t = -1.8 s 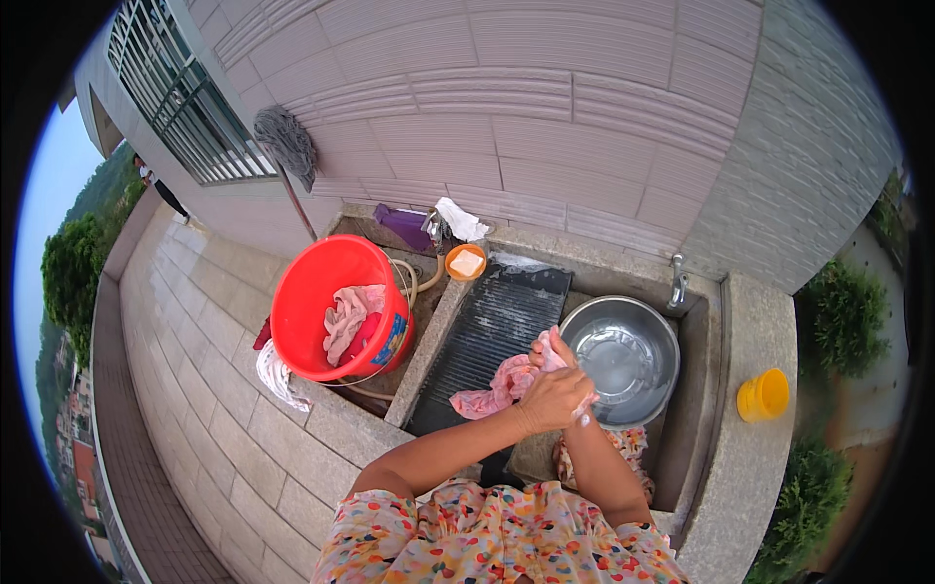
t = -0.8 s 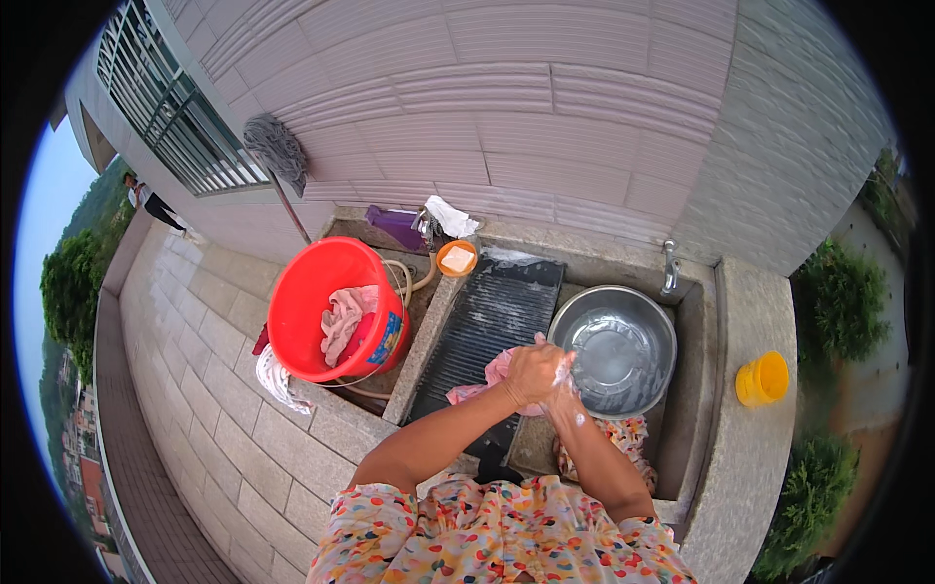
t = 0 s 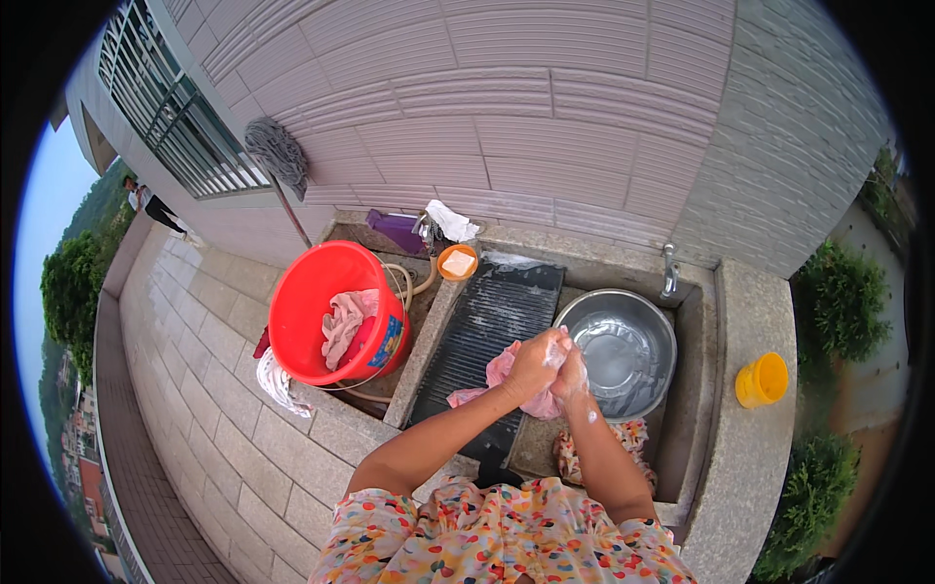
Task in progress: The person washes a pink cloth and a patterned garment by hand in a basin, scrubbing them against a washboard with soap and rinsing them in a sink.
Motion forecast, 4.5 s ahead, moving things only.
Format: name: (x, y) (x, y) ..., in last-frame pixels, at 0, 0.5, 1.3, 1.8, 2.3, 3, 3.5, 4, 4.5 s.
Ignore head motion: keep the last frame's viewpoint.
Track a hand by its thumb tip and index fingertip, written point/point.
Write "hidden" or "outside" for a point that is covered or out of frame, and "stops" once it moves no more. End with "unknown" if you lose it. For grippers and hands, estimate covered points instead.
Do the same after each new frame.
pink patterned cloth: (504, 368) (501, 377) (525, 364) (508, 376) (527, 390) (504, 375) (522, 370) (545, 365) (506, 381)
left hand: (568, 343)/(554, 356) (576, 361)/(561, 366) (499, 301)/(495, 306) (591, 367)/(571, 368) (539, 318)/(528, 332) (573, 347)/(557, 354) (492, 344)/(494, 336) (544, 351)/(535, 331) (575, 365)/(562, 370)
right hand: (560, 329)/(550, 332) (536, 351)/(527, 356) (569, 354)/(565, 354) (557, 346)/(549, 347) (532, 350)/(528, 356) (529, 349)/(523, 352) (532, 353)/(555, 320) (575, 331)/(552, 319) (550, 346)/(536, 345)

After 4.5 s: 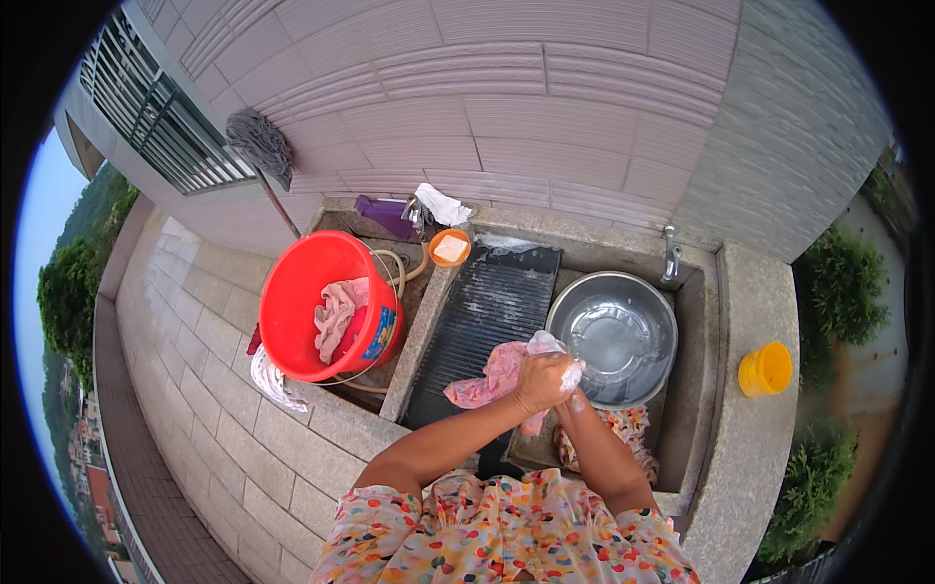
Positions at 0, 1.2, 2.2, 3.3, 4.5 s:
pink patterned cloth: (504, 371) (516, 354) (497, 300) (509, 332) (523, 353)
left hand: (574, 354)/(561, 359) (522, 286)/(520, 290) (421, 238)/(416, 248) (443, 305)/(431, 307) (516, 274)/(510, 297)
right hand: (548, 333)/(534, 332) (526, 327)/(513, 316) (595, 316)/(580, 296) (593, 320)/(592, 317) (558, 319)/(538, 321)

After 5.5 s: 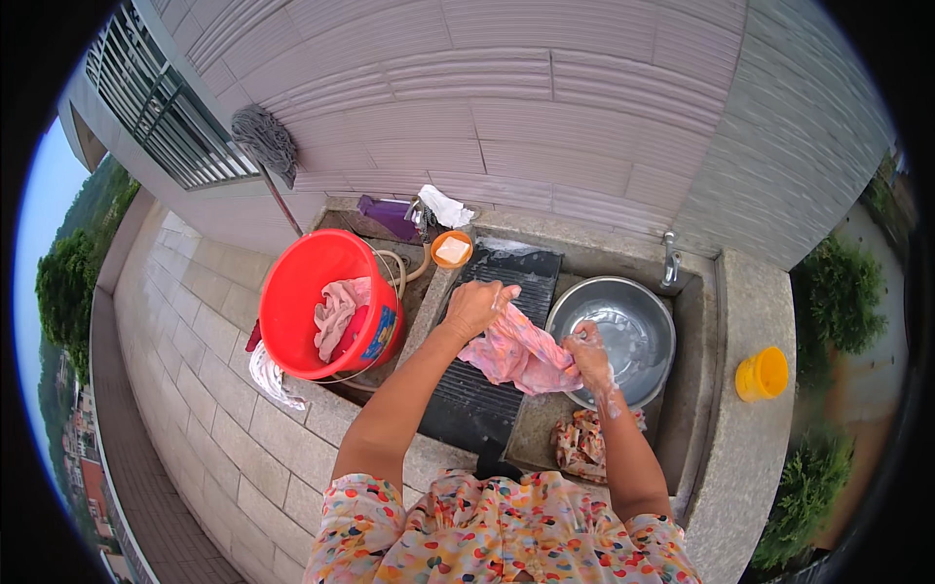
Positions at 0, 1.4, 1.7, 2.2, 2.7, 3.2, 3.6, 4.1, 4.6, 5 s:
pink patterned cloth: (522, 353) (536, 333) (546, 337) (548, 338) (560, 334) (533, 318) (528, 329) (505, 356) (523, 373) (509, 357)
left hand: (517, 287)/(495, 302) (478, 291)/(477, 299) (491, 311)/(487, 315) (492, 332)/(498, 325) (513, 343)/(508, 342) (461, 275)/(450, 278) (474, 315)/(465, 299) (580, 371)/(567, 369) (549, 322)/(538, 334) (592, 356)/(571, 359)
right hand: (555, 336)/(556, 331) (609, 300)/(602, 280) (603, 294)/(593, 275) (615, 290)/(597, 273) (626, 288)/(610, 270) (630, 286)/(624, 272) (616, 295)/(612, 285) (554, 319)/(535, 321) (537, 335)/(524, 337) (566, 327)/(543, 328)

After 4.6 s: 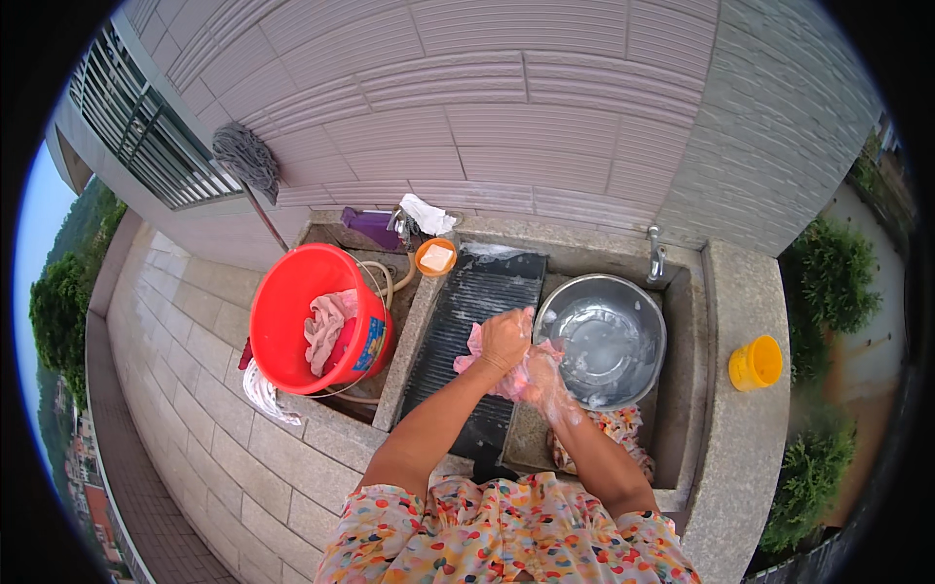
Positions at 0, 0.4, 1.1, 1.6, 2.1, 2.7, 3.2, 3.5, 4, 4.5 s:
pink patterned cloth: (514, 377) (498, 362) (517, 357) (485, 355) (526, 360) (493, 360) (515, 351) (493, 364) (489, 365) (507, 383)
left hand: (536, 324)/(526, 337) (581, 356)/(561, 360) (510, 286)/(509, 310) (555, 329)/(541, 340) (531, 314)/(531, 336) (544, 321)/(531, 335) (482, 271)/(476, 296) (573, 349)/(553, 354) (561, 338)/(546, 349) (547, 319)/(535, 336)
right hand: (526, 338)/(513, 340) (554, 328)/(531, 331) (547, 322)/(532, 324) (532, 329)/(516, 332) (555, 318)/(536, 321) (530, 336)/(514, 340) (547, 334)/(541, 328) (558, 315)/(546, 318) (532, 332)/(518, 336) (531, 337)/(520, 344)

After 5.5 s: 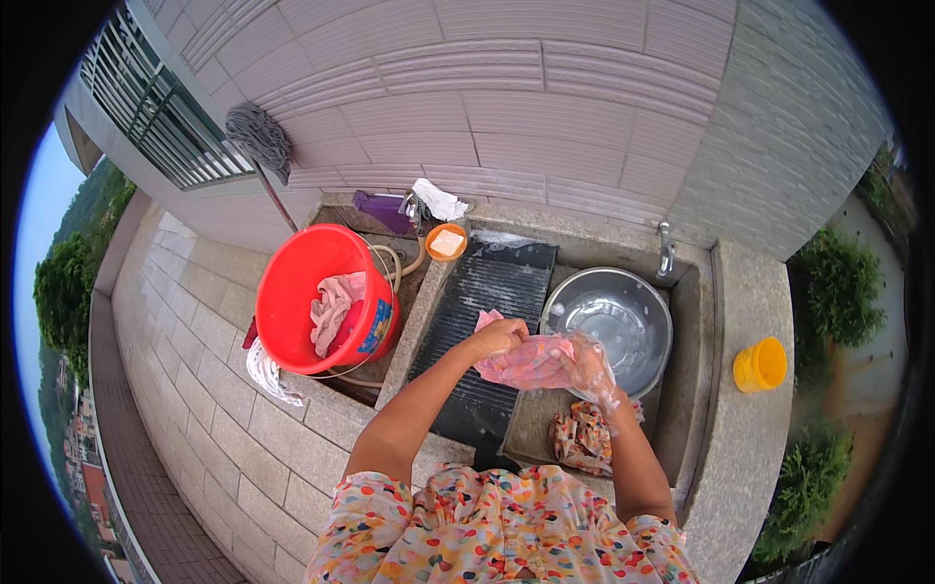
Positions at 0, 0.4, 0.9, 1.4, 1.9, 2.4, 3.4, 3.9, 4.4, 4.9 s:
pink patterned cloth: (529, 362) (535, 367) (530, 371) (525, 359) (523, 339) (539, 318) (497, 349) (517, 370) (520, 368) (514, 351)
left hand: (523, 340)/(525, 339) (499, 364)/(509, 352) (489, 361)/(495, 355) (457, 309)/(456, 302) (415, 269)/(414, 261) (438, 285)/(427, 266) (571, 347)/(556, 345) (526, 291)/(514, 307) (556, 315)/(544, 323) (503, 265)/(496, 288)
right hand: (555, 351)/(556, 342) (571, 382)/(561, 373) (584, 393)/(573, 386) (595, 367)/(584, 357) (600, 326)/(588, 313) (629, 282)/(620, 269) (534, 322)/(522, 320) (529, 338)/(515, 346) (543, 334)/(531, 335) (541, 327)/(536, 328)

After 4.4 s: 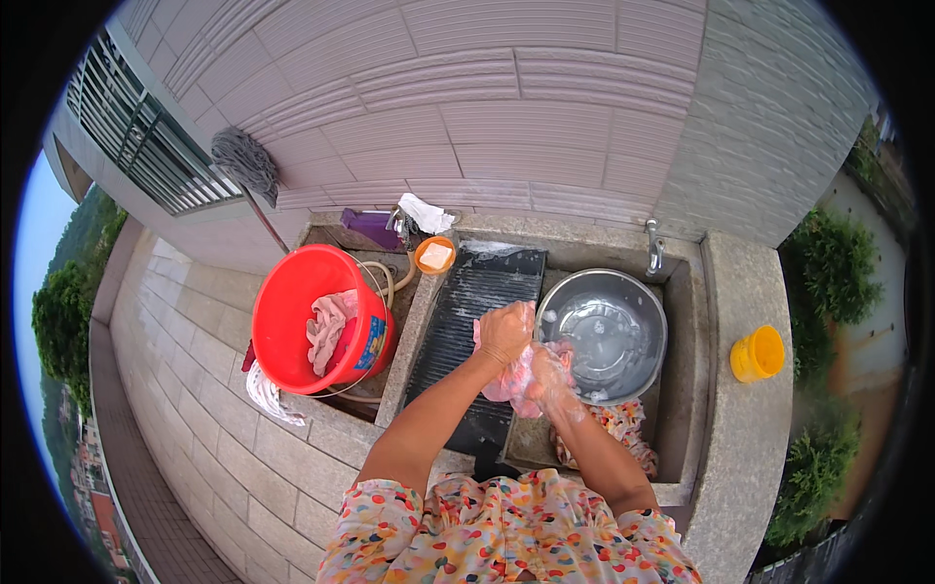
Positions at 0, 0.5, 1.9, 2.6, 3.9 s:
pink patterned cloth: (516, 375) (508, 359) (496, 363) (514, 348) (514, 346)
left hand: (547, 320)/(535, 329) (492, 275)/(487, 298) (582, 352)/(563, 353) (460, 312)/(457, 306) (566, 338)/(559, 341)
right hand: (536, 340)/(525, 342) (534, 334)/(529, 334) (552, 331)/(533, 329) (556, 349)/(567, 329) (554, 325)/(536, 323)

